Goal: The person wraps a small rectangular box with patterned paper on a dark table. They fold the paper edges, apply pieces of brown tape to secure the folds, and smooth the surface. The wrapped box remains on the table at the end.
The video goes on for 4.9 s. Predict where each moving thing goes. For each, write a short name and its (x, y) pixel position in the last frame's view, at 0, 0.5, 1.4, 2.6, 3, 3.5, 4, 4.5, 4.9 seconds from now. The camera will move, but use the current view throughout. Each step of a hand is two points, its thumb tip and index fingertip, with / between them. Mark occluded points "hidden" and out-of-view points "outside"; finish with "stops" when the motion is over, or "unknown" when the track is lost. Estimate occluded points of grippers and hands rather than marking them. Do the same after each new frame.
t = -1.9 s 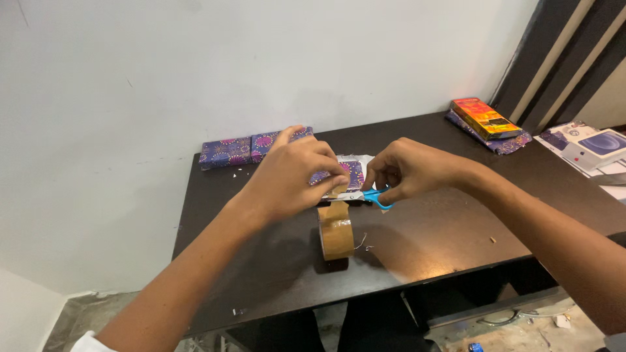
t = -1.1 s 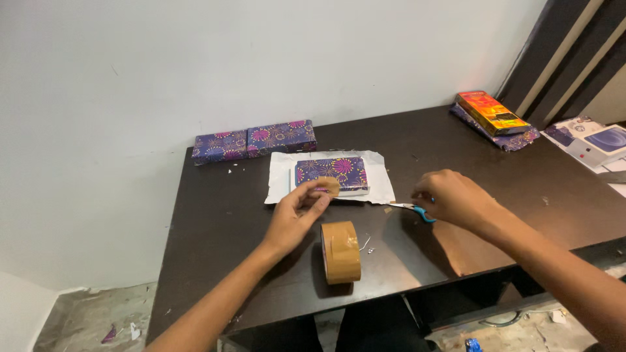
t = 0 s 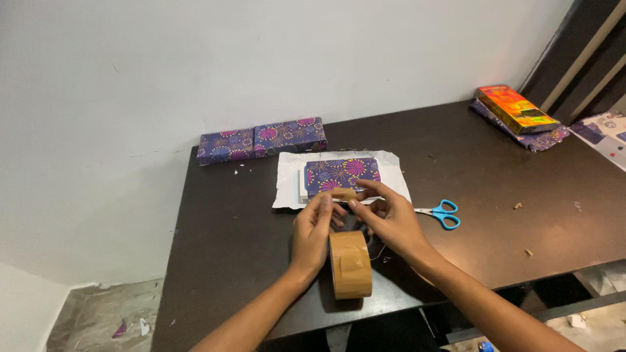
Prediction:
roll of brown tape: (350, 264) (350, 264) (352, 289) (329, 306) (332, 302) (256, 253) (211, 229) stops
small piece of brown tape: (342, 194) (344, 194) (353, 199) (310, 207) (316, 209) (376, 187) (385, 150) (392, 152) (380, 160)
left hand: (326, 196)/(344, 199) (331, 197)/(344, 203) (337, 207)/(348, 197) (281, 237)/(305, 205) (282, 236)/(304, 204) (245, 190)/(245, 214) (302, 181)/(281, 180) (342, 219)/(345, 184) (340, 210)/(345, 188)
right hand: (354, 204)/(355, 185) (356, 198)/(356, 199) (365, 204)/(366, 198) (311, 217)/(326, 195) (327, 212)/(326, 205) (389, 192)/(387, 185) (394, 154)/(396, 146) (400, 156)/(402, 148) (386, 168)/(387, 155)

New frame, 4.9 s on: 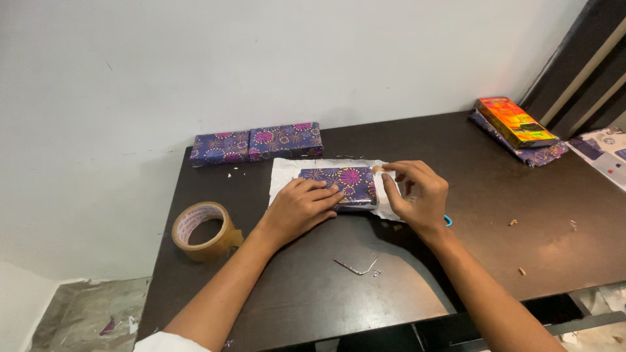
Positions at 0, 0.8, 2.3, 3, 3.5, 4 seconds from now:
small piece of brown tape: (378, 168) (348, 170) hidden hidden hidden hidden
wrapping paper sheet with white backing: (336, 189) (336, 188) (325, 192) stops
left hand: (334, 218)/(341, 195) (331, 208)/(334, 198) (332, 219)/(325, 204) (336, 215)/(321, 209) (335, 212)/(321, 207) (330, 214)/(323, 202)
right hand: (383, 176)/(385, 164) (358, 208)/(351, 167) (351, 217)/(341, 207) (355, 226)/(337, 207) (352, 224)/(337, 208) (345, 206)/(341, 203)

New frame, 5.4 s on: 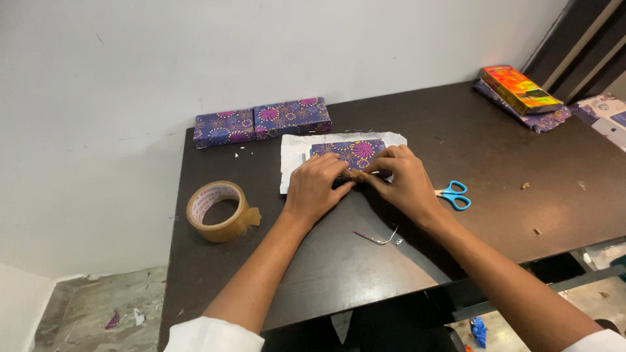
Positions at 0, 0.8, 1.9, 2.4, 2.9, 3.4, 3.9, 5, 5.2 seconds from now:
left hand: (351, 185)/(343, 172) (356, 181)/(342, 174) (355, 180)/(356, 160) (356, 180)/(353, 166) (357, 180)/(338, 162) (355, 180)/(340, 164) (359, 175)/(352, 163) (352, 179)/(352, 167) (353, 182)/(352, 159)
right hand: (365, 178)/(369, 170) (365, 185)/(368, 163) (371, 180)/(370, 165) (372, 178)/(371, 167) (364, 171)/(368, 163) (365, 164)/(368, 159) (361, 166)/(366, 160) (376, 180)/(360, 161) (399, 158)/(392, 131)

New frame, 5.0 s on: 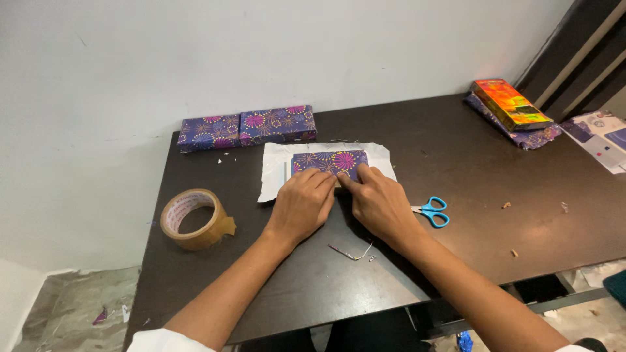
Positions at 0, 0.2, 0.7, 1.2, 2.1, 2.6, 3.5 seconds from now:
small purple patterned box: (331, 167) (331, 167) (333, 173) (334, 181) (342, 176) stops
wrapping paper sheet with white backing: (329, 170) (329, 170) (331, 172) (331, 182) (344, 179) stops
left hand: (332, 192)/(333, 179) (332, 195)/(332, 172) (305, 173)/(292, 164) (334, 194)/(336, 187) (341, 217)/(348, 203) stops
right hand: (356, 193)/(341, 174) (380, 172)/(373, 144) (375, 175)/(372, 167) (377, 197)/(365, 183) (363, 247)/(368, 242) (350, 240)/(359, 238) (397, 218)/(406, 193)

